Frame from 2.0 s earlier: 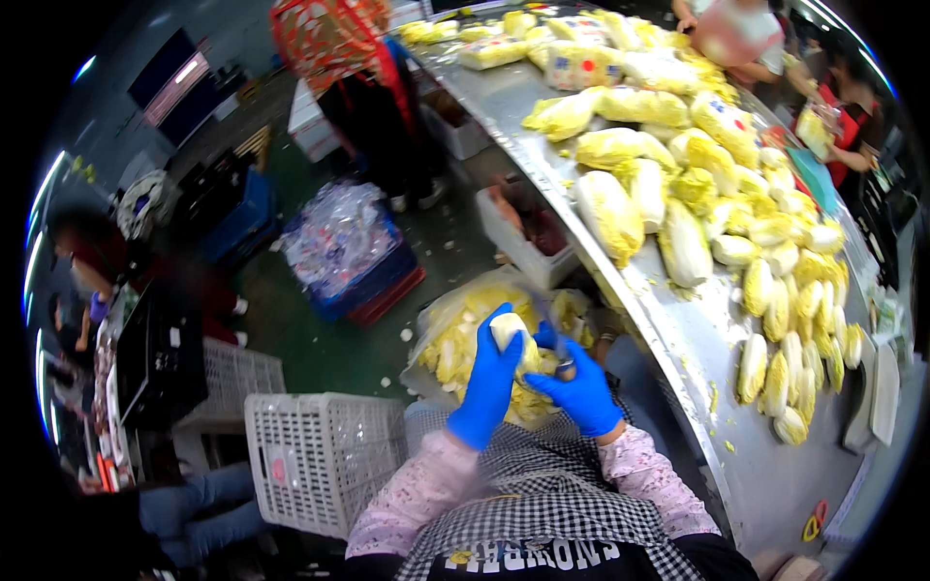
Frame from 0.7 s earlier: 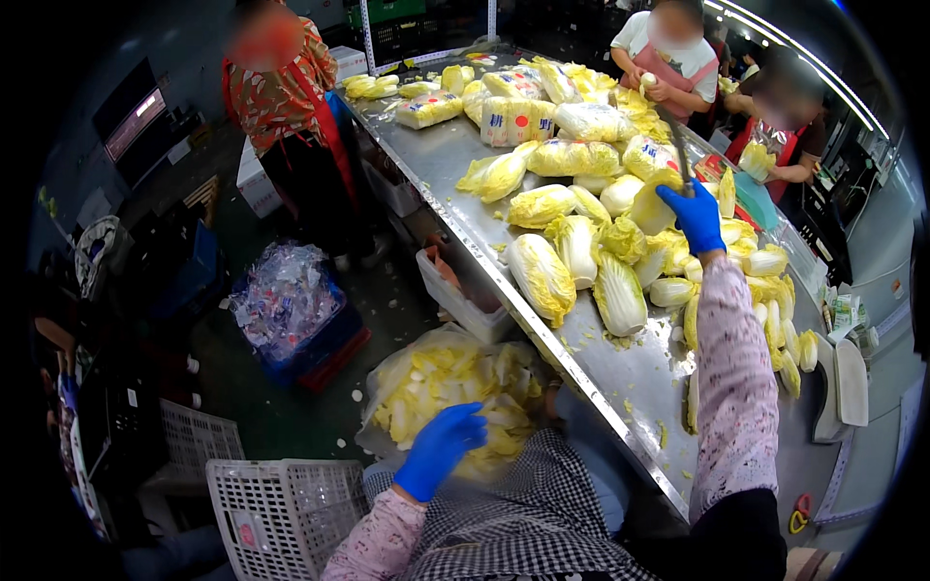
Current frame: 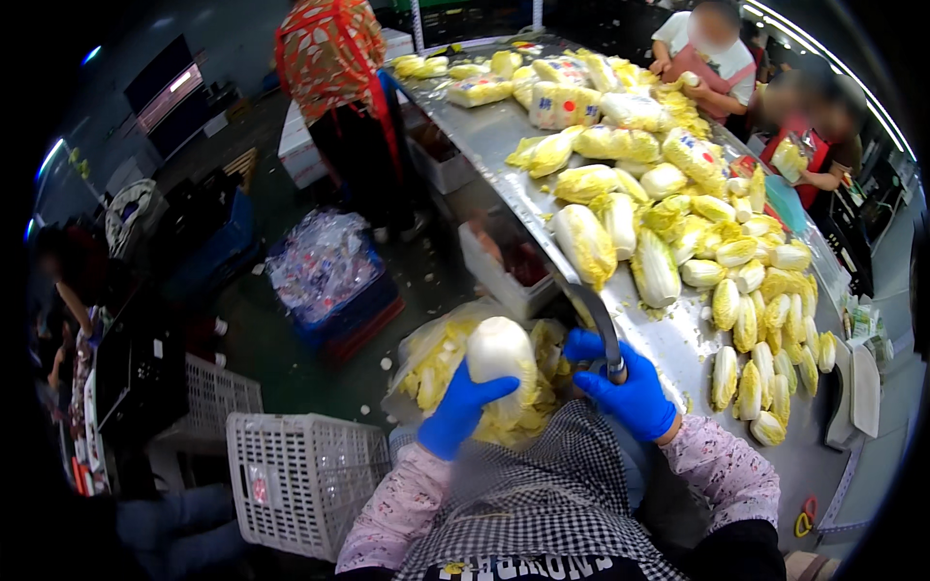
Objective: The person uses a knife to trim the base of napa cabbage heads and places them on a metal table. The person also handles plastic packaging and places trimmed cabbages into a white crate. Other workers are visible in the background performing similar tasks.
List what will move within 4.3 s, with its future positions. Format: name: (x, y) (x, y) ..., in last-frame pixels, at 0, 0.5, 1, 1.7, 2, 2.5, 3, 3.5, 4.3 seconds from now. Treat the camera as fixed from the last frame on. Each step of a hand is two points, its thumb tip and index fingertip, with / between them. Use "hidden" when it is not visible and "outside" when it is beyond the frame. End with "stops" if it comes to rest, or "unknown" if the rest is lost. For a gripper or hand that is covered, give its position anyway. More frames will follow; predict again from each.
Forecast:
curved knife with wooden handle: (603, 328) (532, 359) (491, 414) (524, 419) (527, 386) (474, 384) (483, 373) (497, 343) (504, 318)
pale yellow napa cabbage: (501, 363) (490, 410) (492, 420) (480, 444) (472, 421) (476, 433) (480, 429) (460, 389) (442, 369)
left hand: (512, 380)/(509, 343) (495, 424)/(494, 379) (502, 435)/(492, 390) (491, 458)/(478, 411) (491, 445)/(466, 392) (479, 422)/(476, 396) (471, 400)/(462, 381) (431, 372)/(448, 357) (459, 373)/(431, 349)
right hand: (574, 394)/(576, 340) (525, 413)/(534, 377) (542, 423)/(525, 401) (548, 429)/(550, 421) (529, 418)/(530, 396) (496, 434)/(506, 394) (491, 421)/(499, 407) (484, 371)/(498, 332) (495, 371)/(520, 329)

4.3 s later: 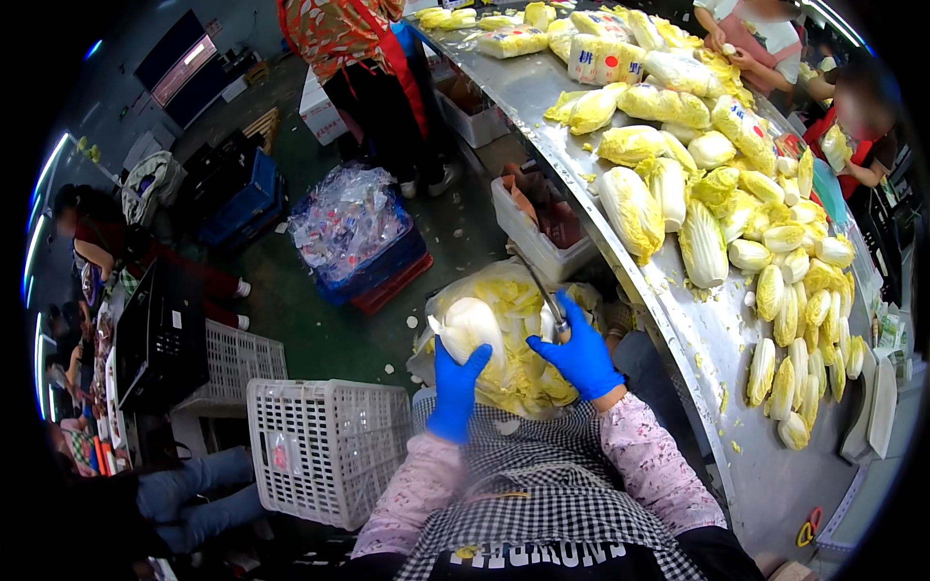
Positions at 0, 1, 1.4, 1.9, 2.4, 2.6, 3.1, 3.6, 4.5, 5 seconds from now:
curved knife with wooden handle: (541, 288) (546, 330) (562, 297) (537, 295) (563, 299) (539, 296) (554, 297) (537, 300) (537, 294) (551, 308)
pale yellow napa cabbage: (471, 340) (503, 337) (528, 343) (510, 338) (499, 331) (514, 329) (519, 329) (521, 330) (510, 329) (511, 342)
left hand: (489, 347)/(460, 318) (486, 341)/(489, 324) (494, 325)/(502, 305) (498, 323)/(504, 303) (483, 316)/(481, 300) (501, 322)/(486, 294) (531, 337)/(510, 303) (527, 336)/(507, 305) (518, 334)/(507, 313) (488, 324)/(504, 315)
right hand: (528, 345)/(557, 300) (519, 363)/(545, 307) (539, 359)/(546, 323) (529, 351)/(538, 331) (546, 336)/(569, 303) (522, 345)/(541, 312) (541, 348)/(556, 321) (523, 359)/(546, 324) (521, 359)/(546, 317) (544, 350)/(571, 312)

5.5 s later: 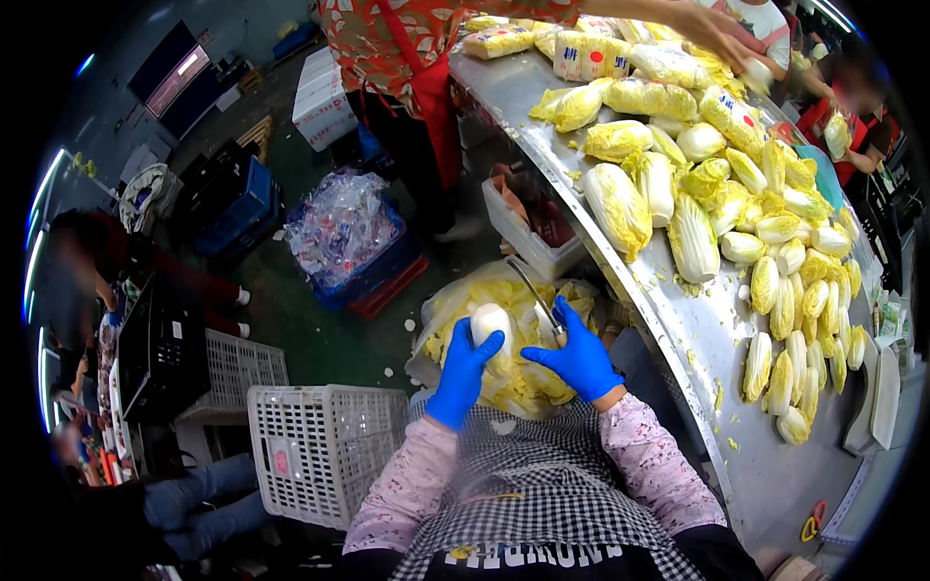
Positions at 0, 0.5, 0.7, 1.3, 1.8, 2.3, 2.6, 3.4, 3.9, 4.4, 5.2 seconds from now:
curved knife with wooden handle: (539, 299) (538, 297) (528, 294) (545, 296) (540, 297) (574, 283) (533, 307) (541, 311) (564, 296) (703, 285) (727, 234)
pale yellow napa cabbage: (491, 336) (495, 348) (512, 346) (503, 342) (518, 344) (504, 349) (519, 350) (527, 335) (513, 371) (639, 324) hidden
left hand: (500, 337)/(488, 318) (500, 341)/(490, 317) (512, 342)/(504, 320) (477, 322)/(510, 310) (508, 337)/(511, 312) (472, 323)/(515, 313) (484, 316)/(529, 313) (531, 339)/(521, 308) (515, 370)/(542, 345) (580, 323)/(613, 304) (592, 365)/(587, 319)
right hand: (525, 352)/(555, 313) (522, 357)/(534, 340) (513, 356)/(536, 326) (527, 346)/(541, 318) (532, 353)/(542, 328) (572, 326)/(588, 299) (530, 359)/(539, 341) (533, 364)/(553, 332) (575, 331)/(593, 299) (670, 339)/(661, 338) (704, 271)/(707, 290)

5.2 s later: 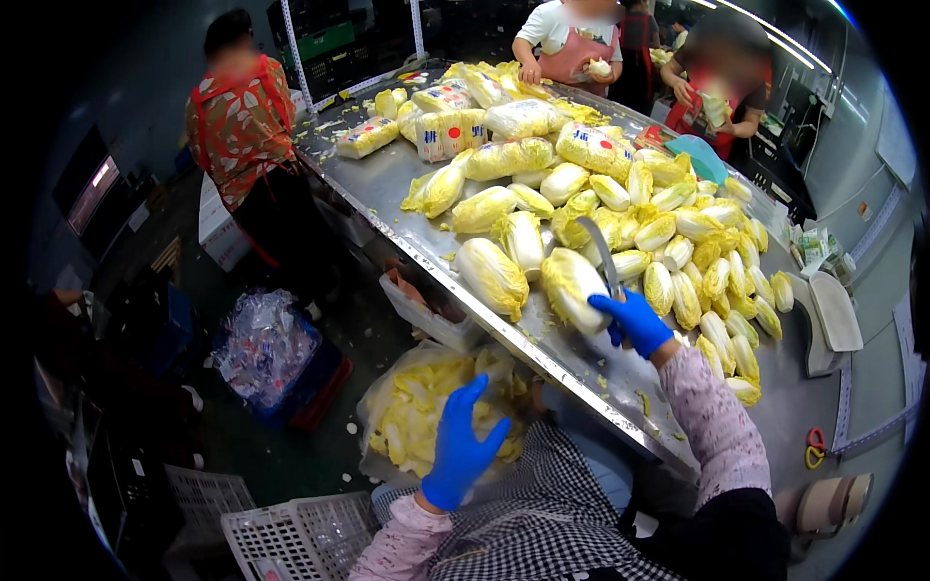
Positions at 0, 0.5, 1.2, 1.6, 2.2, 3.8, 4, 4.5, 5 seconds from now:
curved knife with wooden handle: (604, 261) (510, 381) (473, 440) (441, 468) (508, 446) (459, 388) (447, 397) (452, 379) (426, 419)
greenish-white napa cabbage: (575, 289) (492, 440) (457, 470) (448, 480) (448, 490) (445, 456) (442, 458) (432, 450) (444, 463)
left hand: (509, 421)/(491, 382) (512, 462)/(489, 411) (480, 474)/(458, 439) (476, 487)/(445, 448) (473, 508)/(444, 462) (428, 452)/(431, 431) (430, 451)/(432, 430) (423, 446)/(424, 421) (434, 456)/(442, 423)
right hand: (591, 303)/(602, 317) (520, 424)/(520, 434) (516, 445)/(500, 426) (492, 463)/(489, 449) (514, 451)/(517, 442) (474, 438)/(468, 415) (472, 440)/(468, 420) (467, 423)/(468, 402) (457, 456)/(455, 431)

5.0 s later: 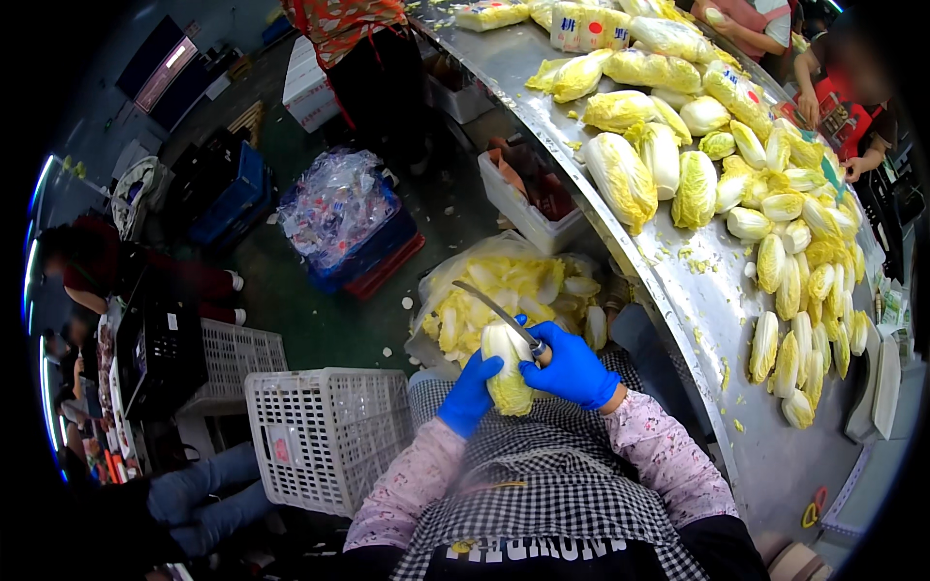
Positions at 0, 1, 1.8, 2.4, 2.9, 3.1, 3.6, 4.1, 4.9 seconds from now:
curved knife with wooden handle: (503, 315) (557, 293) (515, 320) (498, 312) (533, 322) (556, 272) (578, 296) (495, 342) (565, 306)
greenish-white napa cabbage: (507, 369) (484, 351) (493, 357) (498, 359) (500, 363) (493, 346) (506, 341) (526, 351) (498, 366)
left hand: (501, 358)/(516, 324) (465, 347)/(476, 318) (491, 346)/(490, 317) (476, 333)/(494, 318) (497, 342)/(510, 319) (473, 320)/(514, 306) (478, 316)/(513, 313) (546, 366)/(527, 341) (472, 341)/(522, 309)
right hand: (524, 365)/(528, 336) (554, 307)/(562, 291) (517, 343)/(524, 329) (515, 352)/(518, 332) (534, 335)/(540, 316) (565, 311)/(575, 292) (560, 323)/(559, 326) (527, 367)/(530, 327) (558, 338)/(563, 323)

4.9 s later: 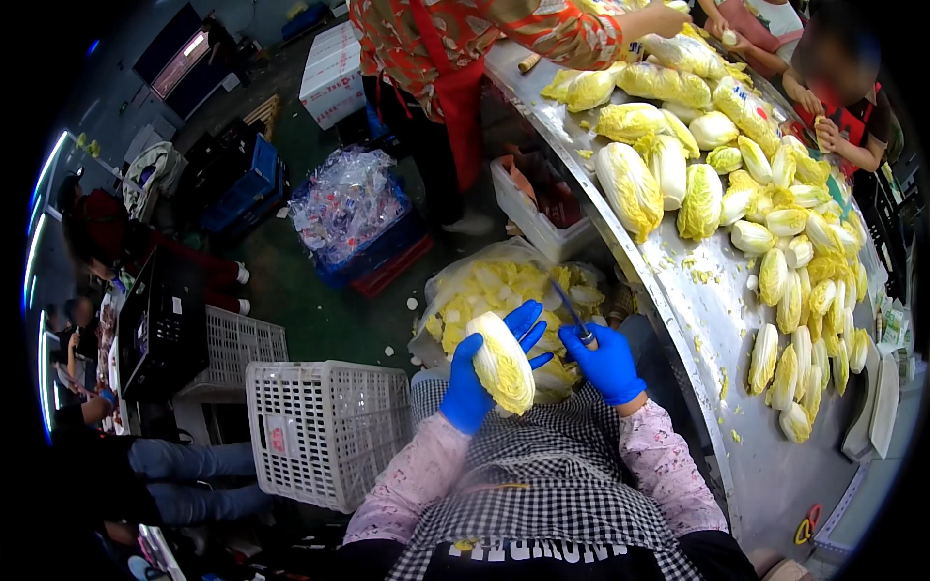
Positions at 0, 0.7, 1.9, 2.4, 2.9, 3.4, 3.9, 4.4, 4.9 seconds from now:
curved knife with wooden handle: (570, 309) (534, 305) (587, 294) (575, 342) (597, 325) (589, 290) (596, 293) (609, 340) (840, 214)
greenish-white napa cabbage: (501, 363) (522, 337) (466, 366) (542, 347) (535, 352) (505, 385) (523, 349) (592, 374) (794, 222)
left hand: (477, 336)/(527, 310) (517, 335)/(514, 308) (445, 337)/(487, 329) (511, 313)/(557, 306) (513, 322)/(548, 304) (502, 343)/(544, 355) (507, 303)/(536, 305) (587, 335)/(608, 327) (532, 322)/(564, 321)
right hand: (561, 341)/(567, 327) (529, 365)/(549, 329) (569, 305)/(585, 289) (553, 367)/(561, 340) (569, 362)/(580, 336) (592, 344)/(603, 326) (579, 345)/(576, 339) (599, 403)/(615, 363) (800, 224)/(796, 220)

